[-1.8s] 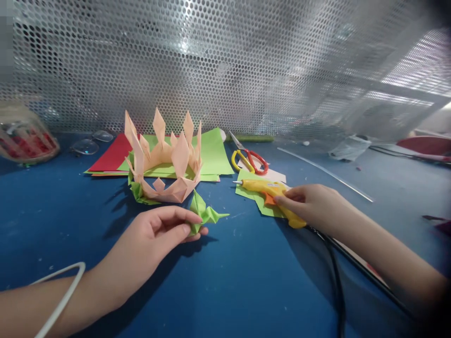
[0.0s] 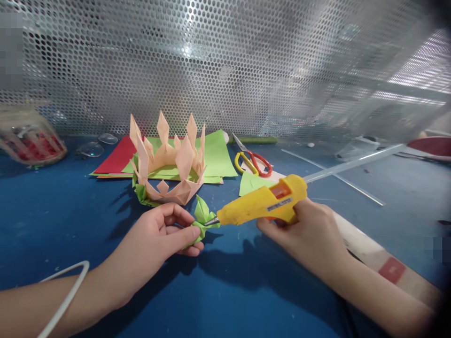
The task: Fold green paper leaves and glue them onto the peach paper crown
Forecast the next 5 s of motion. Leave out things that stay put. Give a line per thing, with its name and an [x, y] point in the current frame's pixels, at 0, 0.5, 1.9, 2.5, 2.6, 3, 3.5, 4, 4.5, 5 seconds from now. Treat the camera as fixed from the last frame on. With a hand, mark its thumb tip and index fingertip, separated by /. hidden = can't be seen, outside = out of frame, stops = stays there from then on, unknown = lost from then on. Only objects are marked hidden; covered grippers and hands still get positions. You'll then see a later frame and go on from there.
yellow hot glue gun: [268, 202] [266, 204] [272, 199] [271, 196] [271, 196] [269, 197] [283, 200] [278, 201] stops
right hand: [268, 216]/[288, 225] [267, 215]/[290, 229] [270, 211]/[297, 224] [272, 207]/[298, 221] [272, 207]/[298, 222] [272, 208]/[291, 217] [279, 206]/[297, 227] [275, 203]/[277, 218] [275, 206]/[260, 196] [272, 205]/[261, 196]

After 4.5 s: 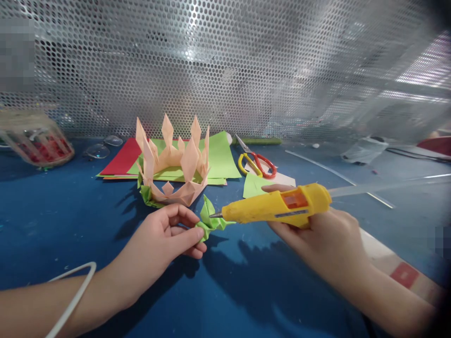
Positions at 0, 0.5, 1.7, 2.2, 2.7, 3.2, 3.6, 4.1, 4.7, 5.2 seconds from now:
green folded paper leaf: [209, 220] [207, 219] [206, 218] [206, 218] [206, 218] [209, 221] [212, 222] [213, 223] [226, 239] [230, 254]
yellow hot glue gun: [280, 206] [283, 206] [284, 210] [284, 210] [286, 210] [290, 208] [288, 209] [286, 179] [255, 190] [256, 194]
left hand: [207, 225]/[197, 225] [208, 227]/[195, 225] [205, 224]/[194, 222] [206, 226]/[193, 224] [206, 225]/[194, 223] [209, 229]/[196, 227] [208, 230]/[198, 228] [211, 233]/[198, 229] [218, 239]/[209, 234] [223, 246]/[212, 241]
right hand: [280, 207]/[264, 198] [278, 207]/[265, 198] [281, 207]/[269, 199] [279, 205]/[268, 198] [283, 205]/[270, 201] [282, 202]/[271, 198] [278, 204]/[271, 197] [268, 192]/[291, 192] [258, 198]/[255, 203] [228, 243]/[234, 246]

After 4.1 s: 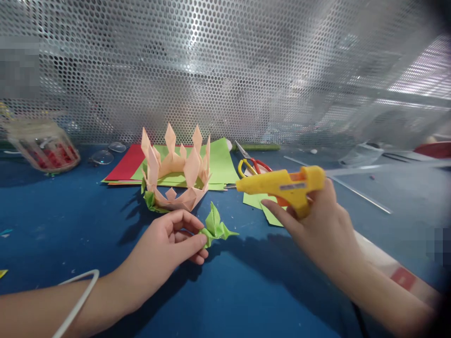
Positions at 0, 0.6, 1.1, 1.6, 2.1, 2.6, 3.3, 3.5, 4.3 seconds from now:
green folded paper leaf: [215, 227] [228, 242] [231, 257] [233, 254] [220, 245] [196, 218] [199, 224] [201, 221] [203, 267]
yellow hot glue gun: [285, 185] [255, 196] [256, 200] stops
peach paper crown: [176, 177] [176, 177] [176, 177] [176, 177] [176, 177] [174, 186] [180, 182] [170, 205] [163, 207]
left hand: [213, 237]/[200, 233] [220, 242]/[211, 238] [224, 249]/[214, 245] [215, 235]/[210, 232] [189, 133]/[175, 112] [218, 178]/[214, 175] [187, 211]/[188, 208] [198, 220]/[195, 222] [202, 229]/[196, 221]
right hand: [267, 198]/[289, 198] [258, 203]/[255, 208] [230, 246]/[235, 250] [239, 233]/[239, 244] [226, 234]/[240, 252] [197, 207]/[199, 193] [200, 212]/[201, 199] [200, 213]/[201, 200] [201, 242]/[214, 262]

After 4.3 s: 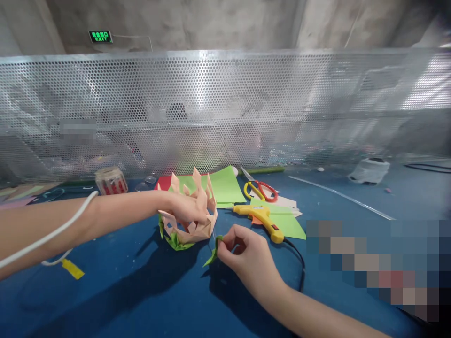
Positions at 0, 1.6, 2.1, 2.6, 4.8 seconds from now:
green folded paper leaf: [214, 252] [216, 225] [214, 222] [213, 226] [239, 268]
peach paper crown: [188, 216] [193, 215] [195, 216] [196, 216] [229, 228]
left hand: [213, 228]/[210, 226] [222, 222]/[226, 225] unknown
right hand: [212, 236]/[221, 249] [221, 228]/[218, 227] [221, 227]/[213, 222] [223, 237]/[213, 229] [223, 281]/[221, 259]

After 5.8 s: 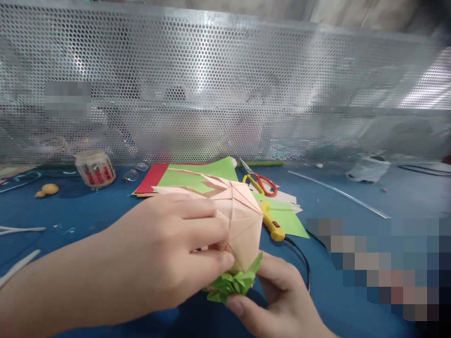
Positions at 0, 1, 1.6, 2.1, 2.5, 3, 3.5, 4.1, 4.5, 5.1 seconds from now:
green folded paper leaf: [239, 280] [238, 281] [237, 273] [237, 271] [238, 272] [240, 269] [238, 261] [236, 265] [239, 265] [238, 270]
left hand: [241, 247]/[220, 264] [221, 251]/[219, 273] [223, 235]/[218, 253] [227, 245]/[219, 238] [227, 240]/[221, 242] [222, 230]/[209, 245] [229, 245]/[216, 244] [226, 238]/[217, 235] [224, 227]/[214, 245] [234, 254]/[213, 255]
right hand: [223, 299]/[215, 285] [220, 299]/[216, 287] [223, 289]/[215, 282] [222, 289]/[217, 286] [222, 289]/[217, 285] [224, 285]/[216, 274] [228, 275]/[214, 265] [224, 280]/[213, 266] [225, 283]/[217, 267] [222, 287]/[217, 290]

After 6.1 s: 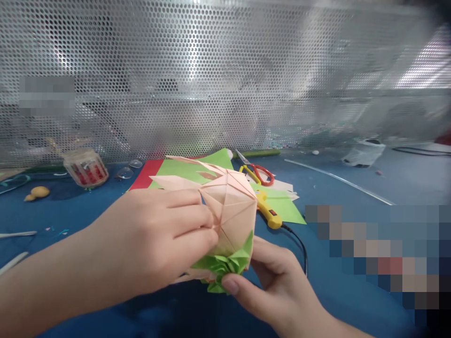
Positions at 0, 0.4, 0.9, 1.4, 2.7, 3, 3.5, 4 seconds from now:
green folded paper leaf: [231, 262] [231, 259] [234, 259] [235, 260] [232, 256] [232, 251] [232, 258] [233, 258]
right hand: [216, 280]/[207, 274] [215, 278]/[214, 284] [219, 275]/[212, 272] [220, 276]/[218, 277] [219, 272]/[220, 276] [219, 266]/[226, 279] [218, 272]/[221, 280] [218, 271]/[215, 273]

